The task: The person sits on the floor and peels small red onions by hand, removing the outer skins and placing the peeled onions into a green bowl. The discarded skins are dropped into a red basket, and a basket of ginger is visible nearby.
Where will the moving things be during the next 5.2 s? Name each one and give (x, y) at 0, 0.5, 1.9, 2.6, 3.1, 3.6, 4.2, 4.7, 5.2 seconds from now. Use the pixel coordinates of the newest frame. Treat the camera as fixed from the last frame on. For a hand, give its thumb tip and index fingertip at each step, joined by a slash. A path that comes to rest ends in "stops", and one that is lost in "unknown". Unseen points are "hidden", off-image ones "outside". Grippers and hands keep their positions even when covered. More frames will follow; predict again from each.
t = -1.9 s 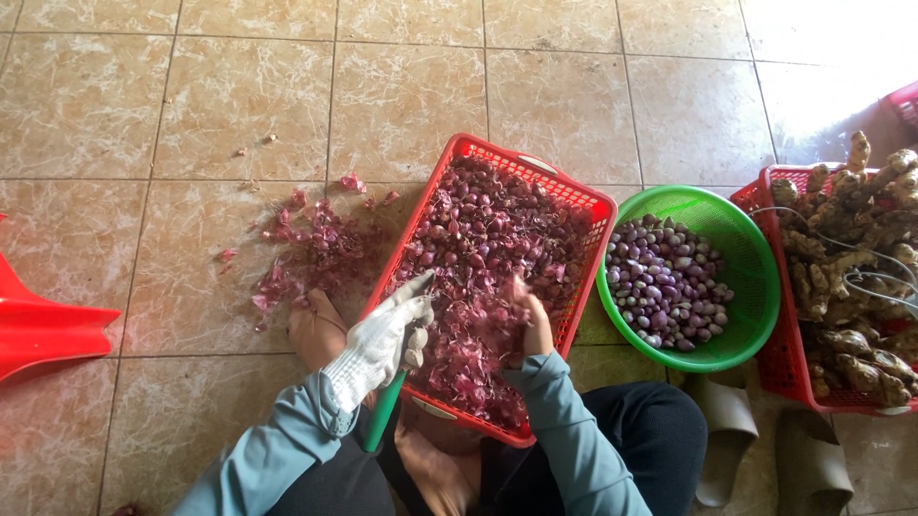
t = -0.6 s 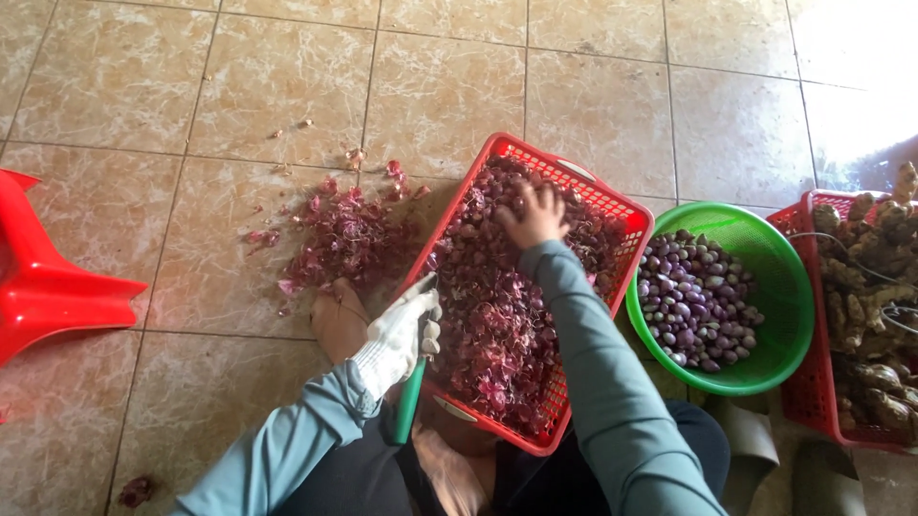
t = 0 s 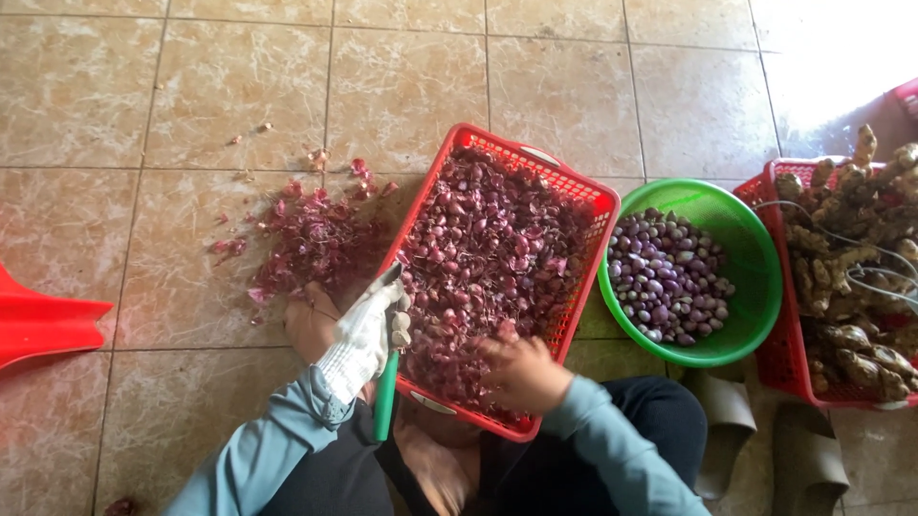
green-handled knife: (392, 355) (391, 358) (391, 366) (389, 369) (400, 372) (389, 364) (384, 346) stops
handful of onion skins: hidden hidden (514, 327) (510, 301) (354, 208) hidden hidden hidden hidden
left hand: (319, 285)/(329, 310) (365, 289)/(376, 293) (411, 296)/(411, 275) (407, 305)/(407, 283) (419, 305)/(424, 294) (411, 312)/(398, 277) (392, 291)/(390, 288) (394, 293)/(408, 307) (397, 298)/(389, 286)
right hand: (479, 400)/(479, 385) (405, 378)/(431, 312) (521, 305)/(512, 288) (512, 307)/(498, 293) (345, 187)/(343, 189) (396, 214)/(394, 198) (461, 405)/(446, 378) (468, 377)/(488, 320) (520, 365)/(503, 325)

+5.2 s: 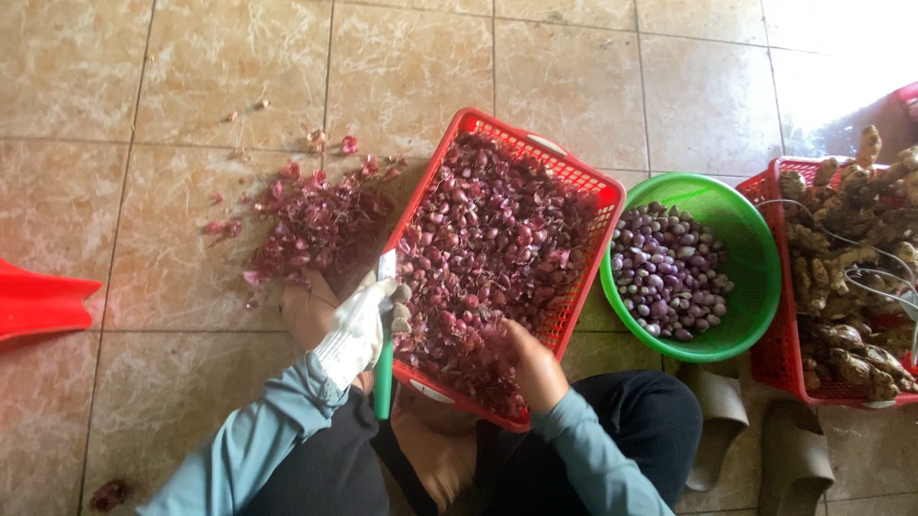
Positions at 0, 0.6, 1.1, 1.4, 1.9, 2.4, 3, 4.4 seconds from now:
handful of onion skins: (495, 344) (447, 262) (371, 195) hidden hidden hidden hidden hidden
handful of onion skins: hidden hidden hidden hidden hidden (490, 352) (486, 331) hidden
right hand: (519, 356)/(503, 316) (450, 249)/(445, 227) (404, 189)/(389, 157) (407, 272)/(406, 229) (507, 327)/(497, 313) (464, 391)/(472, 339) (503, 344)/(486, 296) (417, 206)/(408, 177)

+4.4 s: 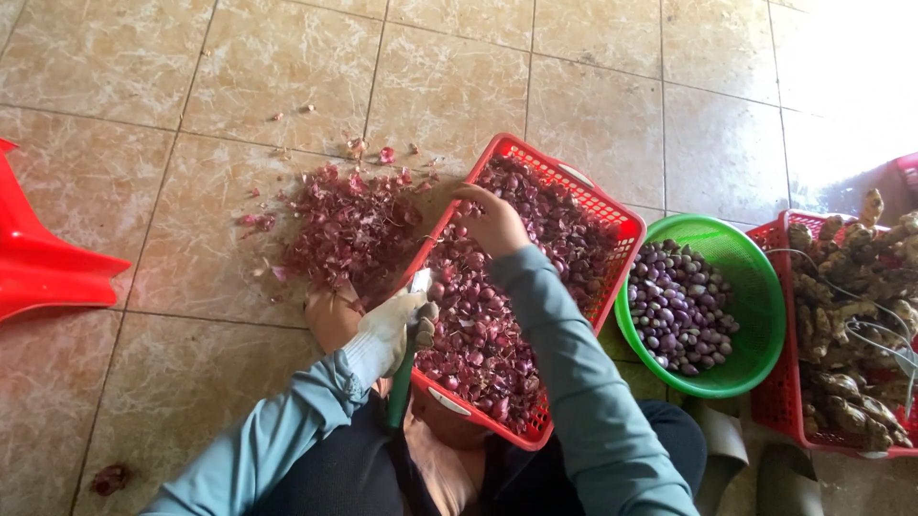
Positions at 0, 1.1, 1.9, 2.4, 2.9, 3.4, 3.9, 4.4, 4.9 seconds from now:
green-handled knife: (409, 348) (480, 356) (496, 375) (484, 371) (496, 373) (518, 369) (504, 370) (486, 373) (489, 373)
small red onion: hidden (531, 323) (550, 326) (527, 322) (544, 333) (553, 329) (552, 330) (540, 324) (539, 321)
left hand: (428, 298)/(424, 286) (526, 350)/(536, 306) (555, 338)/(558, 320) (539, 324)/(538, 296) (551, 343)/(550, 313) (556, 363)/(563, 311) (555, 355)/(558, 309) (536, 323)/(542, 295) (543, 330)/(548, 299)
right hand: (452, 223)/(448, 195) (529, 327)/(535, 310) (542, 330)/(546, 322) (536, 334)/(532, 308) (534, 335)/(539, 329) (542, 334)/(538, 316) (539, 334)/(540, 324) (542, 335)/(546, 316) (544, 335)/(546, 311)

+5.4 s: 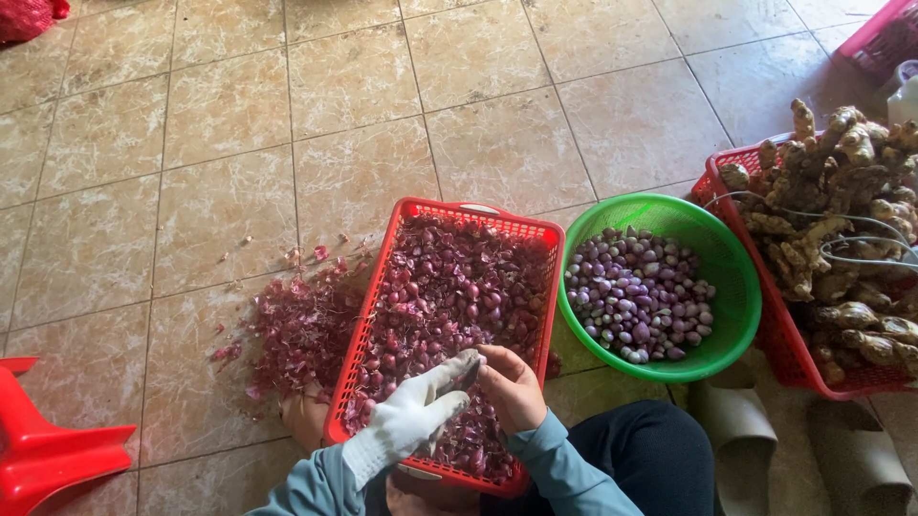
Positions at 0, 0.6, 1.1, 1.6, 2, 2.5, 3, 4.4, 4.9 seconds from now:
green-handled knife: (425, 417) (417, 432) (412, 438) (411, 441) (409, 442) (409, 441) (421, 418) (406, 440) (420, 421)

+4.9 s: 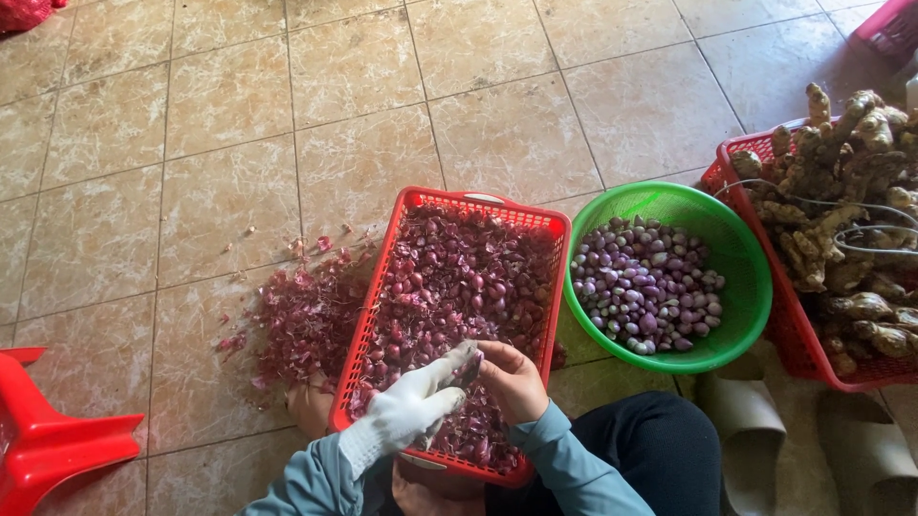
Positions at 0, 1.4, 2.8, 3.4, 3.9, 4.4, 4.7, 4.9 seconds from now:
green-handled knife: (425, 413) (403, 426) (411, 426) (416, 432) (411, 433) (406, 420) (415, 424) (415, 424)
left hand: (459, 395)/(469, 341) (436, 365)/(437, 323) (443, 365)/(450, 322) (465, 372)/(469, 343) (461, 383)/(471, 356) (435, 358)/(436, 319) (457, 387)/(464, 337) (455, 380)/(465, 339)
right hand: (479, 366)/(476, 345) (529, 329)/(522, 311) (482, 352)/(480, 334) (474, 362)/(482, 351) (472, 366)/(463, 346) (474, 363)/(469, 340) stops

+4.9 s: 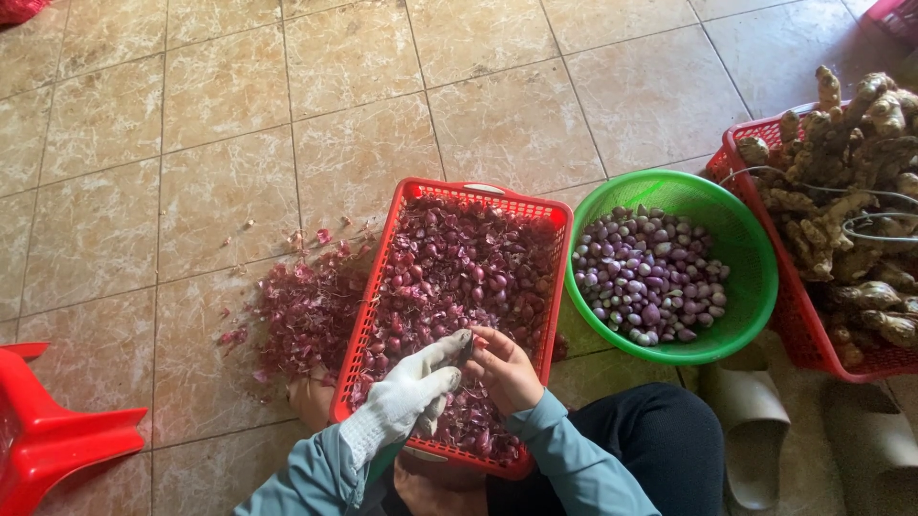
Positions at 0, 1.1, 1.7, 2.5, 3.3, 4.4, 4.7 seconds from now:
small red onion: (475, 344) (473, 343) (468, 344) (469, 340) (473, 345) (488, 355) (497, 357)
right hand: (476, 354)/(472, 330) (479, 353)/(475, 335) (477, 356)/(473, 332) (478, 354)/(476, 331) (476, 356)/(471, 337) (473, 360)/(482, 350) (475, 359)/(485, 338)

